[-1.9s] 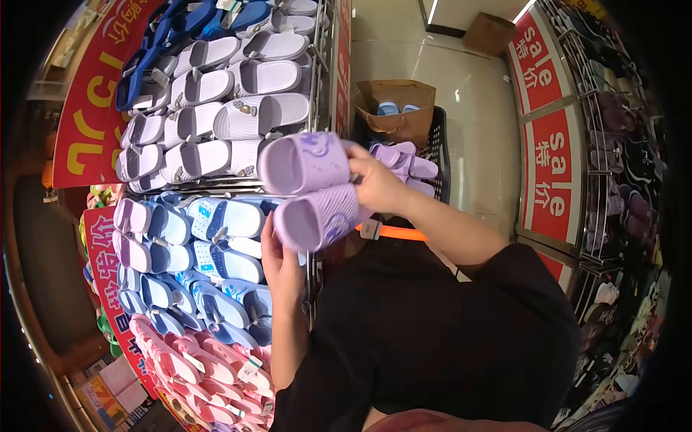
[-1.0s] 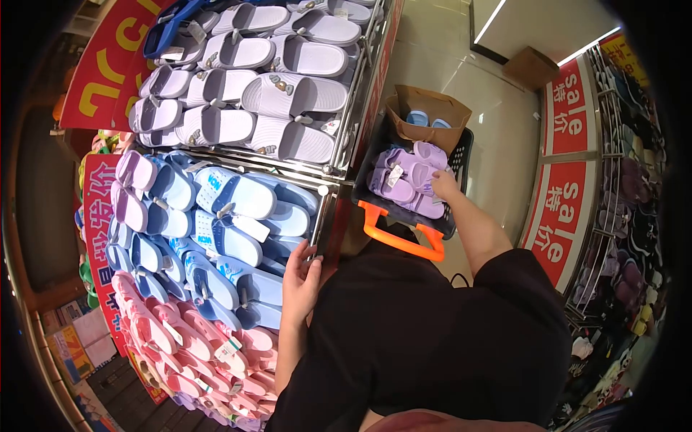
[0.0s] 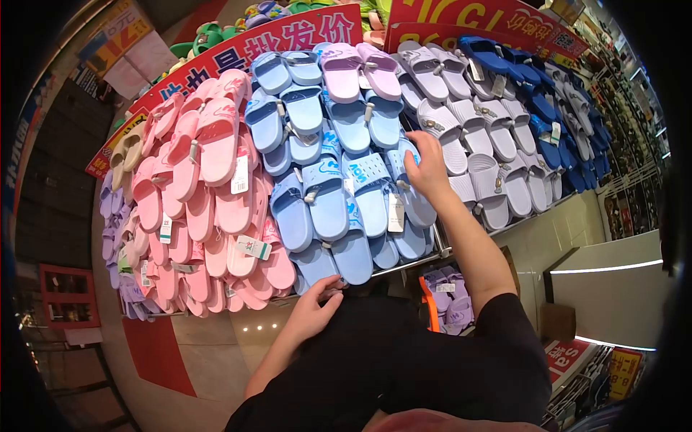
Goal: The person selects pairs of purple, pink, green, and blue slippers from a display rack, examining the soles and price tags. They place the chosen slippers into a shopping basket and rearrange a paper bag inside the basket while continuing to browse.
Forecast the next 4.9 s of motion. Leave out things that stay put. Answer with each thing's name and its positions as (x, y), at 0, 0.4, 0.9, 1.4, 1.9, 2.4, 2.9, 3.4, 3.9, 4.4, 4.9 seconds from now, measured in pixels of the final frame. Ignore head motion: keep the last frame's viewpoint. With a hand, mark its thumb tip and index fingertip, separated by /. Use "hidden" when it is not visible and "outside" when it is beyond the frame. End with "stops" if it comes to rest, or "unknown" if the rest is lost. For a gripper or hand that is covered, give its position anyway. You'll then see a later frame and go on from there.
pinkish purple slipper pair with bear print: (359, 71) (355, 67) (360, 64) (299, 242) (319, 241) (341, 240) (362, 256) (364, 246) (345, 244) (350, 241) (366, 246)
left hand: (342, 296)/(339, 278) (303, 301)/(300, 285) (293, 295)/(293, 278) (280, 246)/(307, 231) unknown
right hand: (411, 152)/(412, 135) (354, 77)/(358, 69) (363, 75)/(368, 56) (321, 266)/(311, 241) (414, 241)/(418, 213) (374, 275)/(377, 234) (422, 239)/(393, 233) (402, 256)/(395, 227) (388, 302)/(374, 280) (429, 275)/(392, 255) (401, 296)/(399, 284)

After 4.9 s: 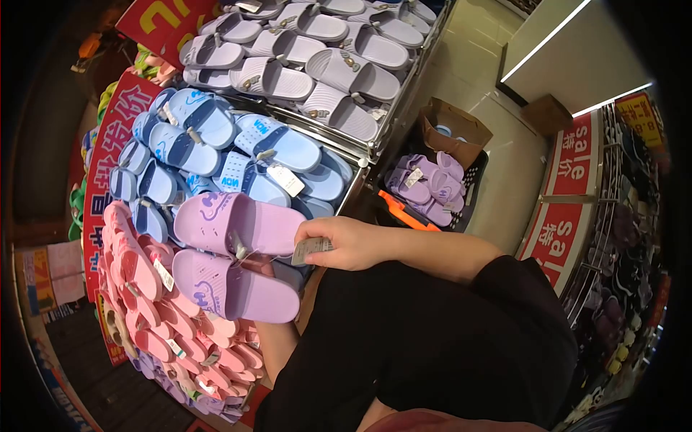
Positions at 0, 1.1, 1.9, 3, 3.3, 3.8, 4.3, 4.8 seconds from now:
pinkish purple slipper pair with bear print: (238, 256) (360, 178) (439, 174) (416, 186) stops
black shopping basket with orange handle: (432, 186) (432, 186) (432, 186) (411, 207) (404, 217) (391, 255) (376, 297) (353, 332)
right hand: (312, 261)/(303, 252) (385, 191)/(357, 170) (421, 179)/(422, 179) (406, 220)/(415, 215) (403, 226)/(411, 219) (369, 284)/(378, 275) (349, 338)/(356, 331) (327, 376)/(333, 372)

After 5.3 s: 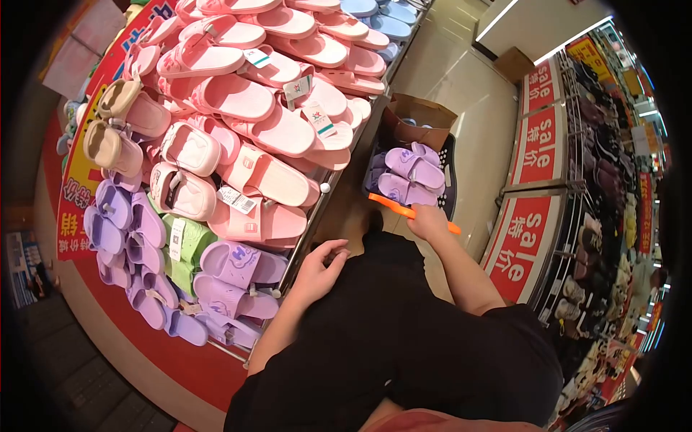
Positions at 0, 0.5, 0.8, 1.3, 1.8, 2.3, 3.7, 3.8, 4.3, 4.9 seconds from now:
pinkish purple slipper pair with bear print: (411, 178) (411, 178) (413, 205) (398, 212) (300, 321) (194, 377) (163, 306) stops
black shopping basket with orange handle: (412, 176) (403, 204) stops
left hand: (346, 256)/(347, 243) (359, 262)/(359, 251) (356, 270)/(354, 259) (346, 295)/(342, 284) (332, 319)/(308, 290) (200, 365)/(187, 354) (233, 333)/(203, 330) (254, 324)/(230, 314) (322, 280)/(317, 262) (332, 278)/(326, 259)
right hand: (413, 220)/(417, 216) (404, 259)/(403, 255) (395, 217)/(401, 208) (399, 208)/(401, 203) (373, 272)/(344, 266) (222, 372)/(213, 353) (269, 353)/(255, 349) (302, 328)/(293, 325) (433, 201)/(442, 198) (426, 199)/(429, 196)

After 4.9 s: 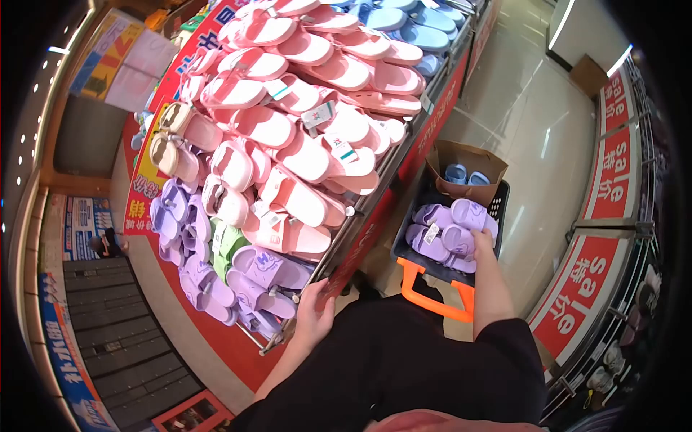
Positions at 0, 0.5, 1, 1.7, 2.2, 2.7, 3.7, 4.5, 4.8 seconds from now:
purple slipper pair with bear print: (467, 229) (415, 245) (243, 316) (234, 313) stops
purple slipper pair with white tag: (432, 233) (432, 233) (432, 233) (432, 233) (432, 233) (432, 233) (443, 231) (423, 231) (298, 271)
left hand: (330, 299)/(326, 280) (342, 307)/(337, 280) (238, 341)/(231, 326) (217, 321)/(215, 322) (224, 315)/(219, 317) (212, 320)/(196, 319) (304, 324)/(284, 307) (311, 316)/(312, 302) (303, 332)/(297, 293)
right hand: (474, 230)/(480, 226) (448, 263)/(435, 248) (241, 327)/(237, 318) (240, 325)/(241, 307) (241, 326)/(238, 309) (308, 298)/(306, 301) (443, 220)/(447, 227) (469, 255)/(454, 251) (353, 306)/(328, 286)

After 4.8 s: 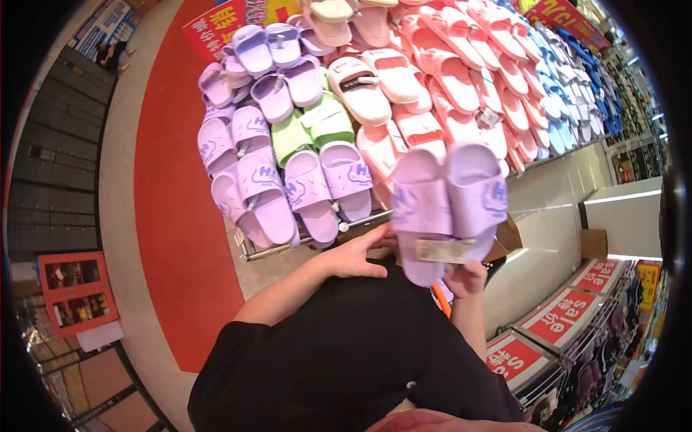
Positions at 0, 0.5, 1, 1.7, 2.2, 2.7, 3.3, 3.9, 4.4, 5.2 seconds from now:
purple slipper pair with white tag: (448, 211) (307, 198) (280, 123) (297, 106) stops
purple slipper pair with bear print: hidden hidden hidden hidden (478, 268) (458, 264) (465, 257) (412, 216) (262, 208) (217, 122)
left hand: (392, 268)/(400, 226) (293, 224)/(281, 207) (262, 151)/(256, 136) (283, 149)/(264, 129) (357, 222)/(367, 213) (420, 250)/(423, 241) (417, 259)/(417, 252) (396, 289)/(408, 250) (226, 245)/(253, 197) (211, 139)/(190, 129)
right hand: (470, 267)/(456, 240) (360, 239)/(346, 216) (318, 140)/(326, 127) (344, 158)/(341, 128) (431, 253)/(428, 246) (453, 282)/(463, 280) (463, 263)/(459, 261) (447, 255)/(435, 229) (352, 231)/(352, 188) (244, 169)/(251, 143)

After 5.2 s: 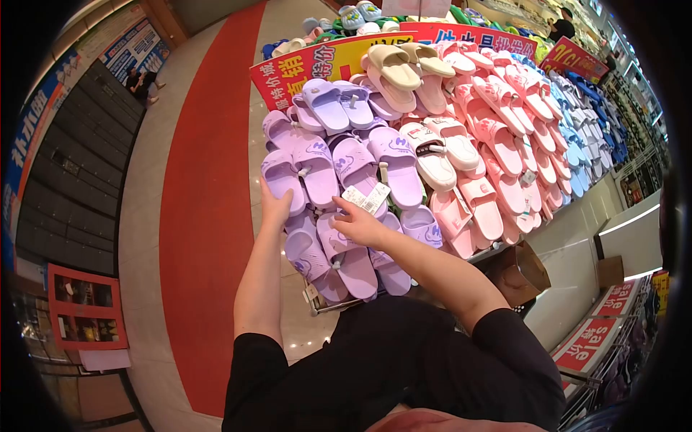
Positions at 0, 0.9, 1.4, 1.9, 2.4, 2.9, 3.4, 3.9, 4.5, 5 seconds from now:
purple slipper pair with barcode tag: hidden (485, 307) (485, 307) (485, 304) (494, 304) (497, 263) (446, 255) (348, 232) (309, 217) (313, 217)
left hand: (291, 191)/(264, 177) (371, 255)/(367, 230) (483, 282)/(489, 277) (471, 300)/(471, 295) (472, 300)/(472, 295) (485, 311)/(488, 279) (418, 268)/(435, 245) (295, 231)/(304, 217) (285, 222)/(270, 218) (287, 226)/(263, 219)
right hand: (335, 226)/(336, 200) (429, 293)/(419, 289) (497, 311)/(496, 309) (481, 302)/(489, 296) (502, 304)/(495, 304) (539, 280)/(522, 264) (496, 261)/(492, 242) (398, 248)/(398, 217) (358, 238)/(355, 211) (386, 261)/(380, 241)

